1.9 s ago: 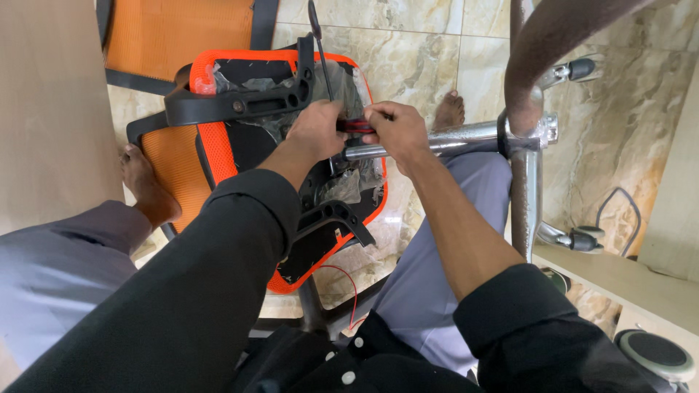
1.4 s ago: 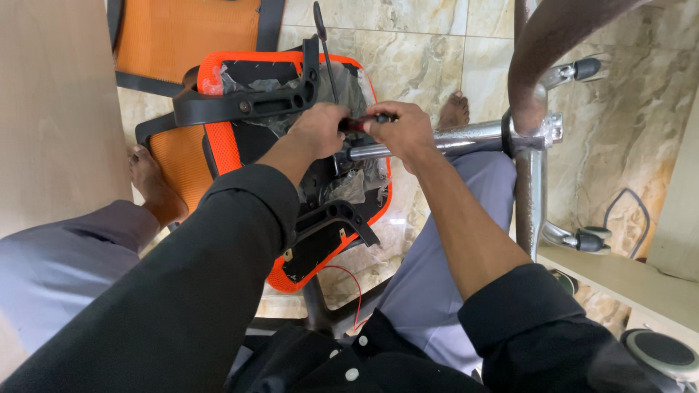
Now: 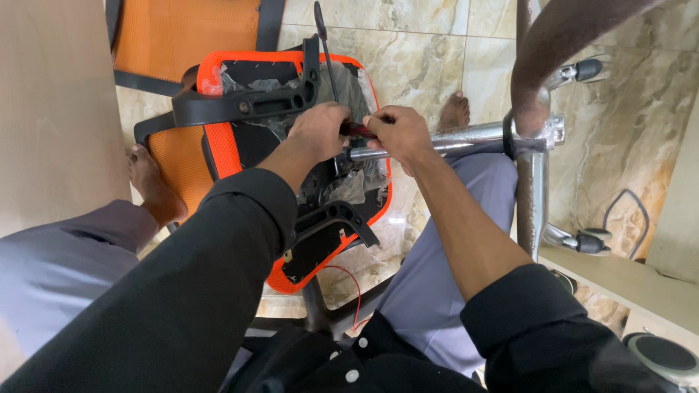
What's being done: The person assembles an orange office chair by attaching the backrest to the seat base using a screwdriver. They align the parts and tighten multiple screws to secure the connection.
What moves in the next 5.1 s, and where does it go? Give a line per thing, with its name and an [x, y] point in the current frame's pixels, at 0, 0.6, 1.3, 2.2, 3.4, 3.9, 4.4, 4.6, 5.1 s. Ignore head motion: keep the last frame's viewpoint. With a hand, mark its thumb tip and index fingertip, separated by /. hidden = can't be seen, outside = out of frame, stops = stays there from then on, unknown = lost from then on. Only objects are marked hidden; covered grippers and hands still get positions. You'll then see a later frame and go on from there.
left hand: [343, 141]/[345, 121] [342, 141]/[348, 120] [341, 142]/[338, 122] [333, 148]/[333, 125] [296, 138]/[298, 132] [295, 144]/[302, 138] [294, 145]/[300, 135] stops
right hand: [366, 121]/[368, 124] [369, 119]/[370, 126] [371, 113]/[372, 122] [363, 122]/[362, 131] [376, 128]/[369, 111] [367, 103]/[373, 129] [384, 134]/[380, 122] [385, 134]/[380, 121] [381, 139]/[377, 119]

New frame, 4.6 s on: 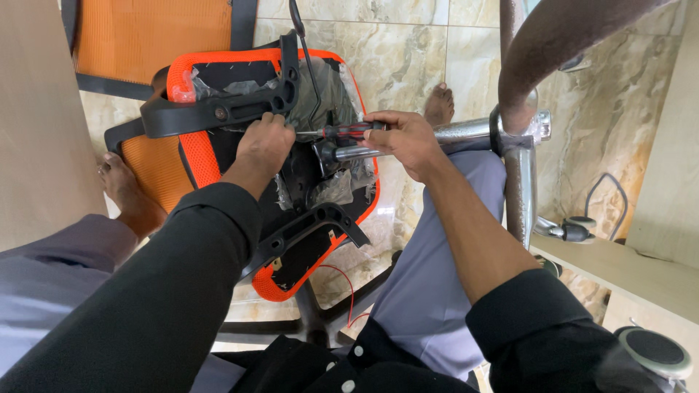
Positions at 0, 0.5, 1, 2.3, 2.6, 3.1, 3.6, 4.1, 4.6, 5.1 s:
right hand: [369, 135]/[364, 121] [365, 140]/[360, 119] [365, 140]/[361, 120] [357, 134]/[355, 108] [369, 106]/[368, 133] [365, 114]/[364, 123] [361, 111]/[367, 135] [357, 121]/[356, 115] [354, 104]/[361, 131] [355, 140]/[352, 115]

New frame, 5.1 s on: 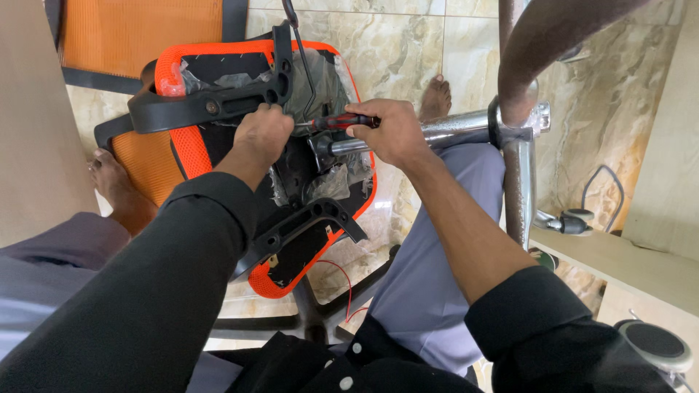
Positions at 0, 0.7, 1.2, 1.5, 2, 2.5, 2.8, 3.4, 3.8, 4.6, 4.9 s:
left hand: [272, 138]/[280, 128] [275, 134]/[279, 128] [275, 137]/[279, 129] [277, 137]/[282, 127] [271, 139]/[281, 131] [277, 138]/[284, 128] [284, 139]/[289, 126] [334, 137]/[331, 113] [336, 125]/[341, 104] [333, 131]/[329, 109] [331, 125]/[324, 112]
right hand: [351, 133]/[348, 109] [349, 128]/[350, 115] [354, 108]/[359, 119] [361, 115]/[360, 112] [345, 120]/[346, 108] [342, 100]/[353, 113] [357, 91]/[360, 106] [372, 99]/[372, 112] [349, 102]/[344, 106] [347, 103]/[348, 101] [346, 94]/[357, 118]

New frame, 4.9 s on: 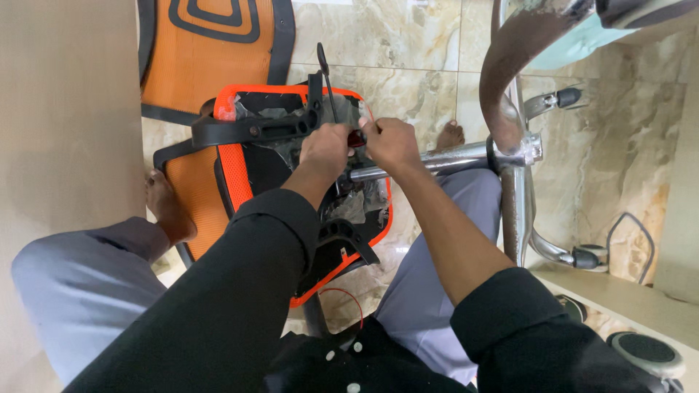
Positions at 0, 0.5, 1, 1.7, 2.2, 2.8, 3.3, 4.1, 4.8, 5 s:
left hand: [351, 150]/[346, 139] [351, 150]/[348, 139] [353, 149]/[352, 136] [347, 146]/[350, 136] [352, 145]/[348, 134] [352, 151]/[348, 138] [351, 157]/[351, 142] [351, 153]/[346, 138] [349, 160]/[345, 141] [337, 158]/[333, 141]
right hand: [364, 123]/[373, 144] [370, 130]/[383, 151] [367, 117]/[379, 147] [362, 117]/[370, 114] [365, 119]/[374, 143] [365, 121]/[377, 137] [369, 132]/[379, 159] [369, 132]/[368, 134] [371, 134]/[372, 142] [365, 119]/[372, 150]

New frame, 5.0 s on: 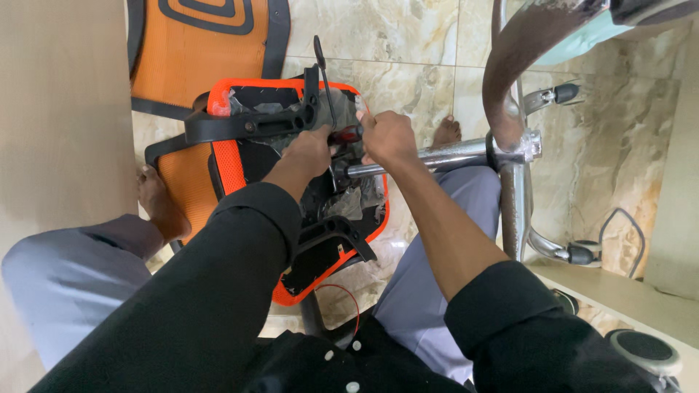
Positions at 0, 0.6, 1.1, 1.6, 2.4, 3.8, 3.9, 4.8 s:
left hand: [332, 154]/[328, 137] [354, 153]/[348, 138] [288, 169]/[295, 155] [296, 170]/[302, 148] [348, 150]/[344, 137] [342, 143]/[341, 130] [344, 149]/[344, 133] [344, 147]/[337, 133]
right hand: [360, 114]/[368, 146] [366, 119]/[369, 150] [364, 131]/[362, 126] [367, 136]/[365, 121] [365, 119]/[376, 145] [352, 122]/[353, 109] [360, 127]/[364, 120] [352, 107]/[371, 129]

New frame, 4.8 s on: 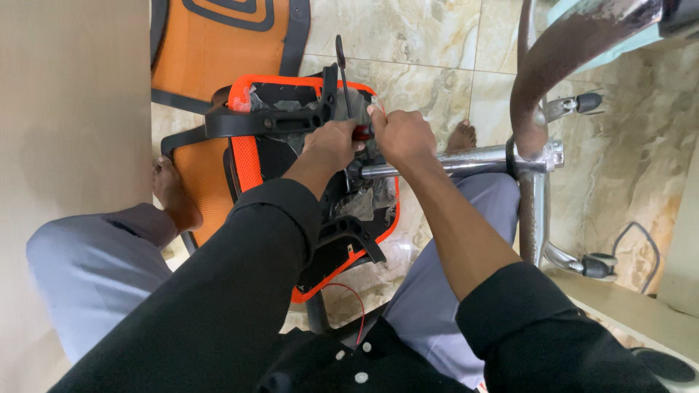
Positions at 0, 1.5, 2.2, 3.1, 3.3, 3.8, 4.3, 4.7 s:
left hand: [362, 147]/[355, 133] [362, 151]/[358, 134] [366, 153]/[357, 132] [360, 148]/[357, 132] [360, 144]/[357, 130] [358, 148]/[354, 129] [354, 148]/[353, 143] [332, 154]/[329, 131]
right hand: [372, 107]/[389, 130] [378, 126]/[385, 142] [379, 113]/[390, 145] [373, 134]/[371, 120] [368, 118]/[382, 128] [358, 127]/[363, 117] [371, 145]/[367, 126] [364, 126]/[374, 126]

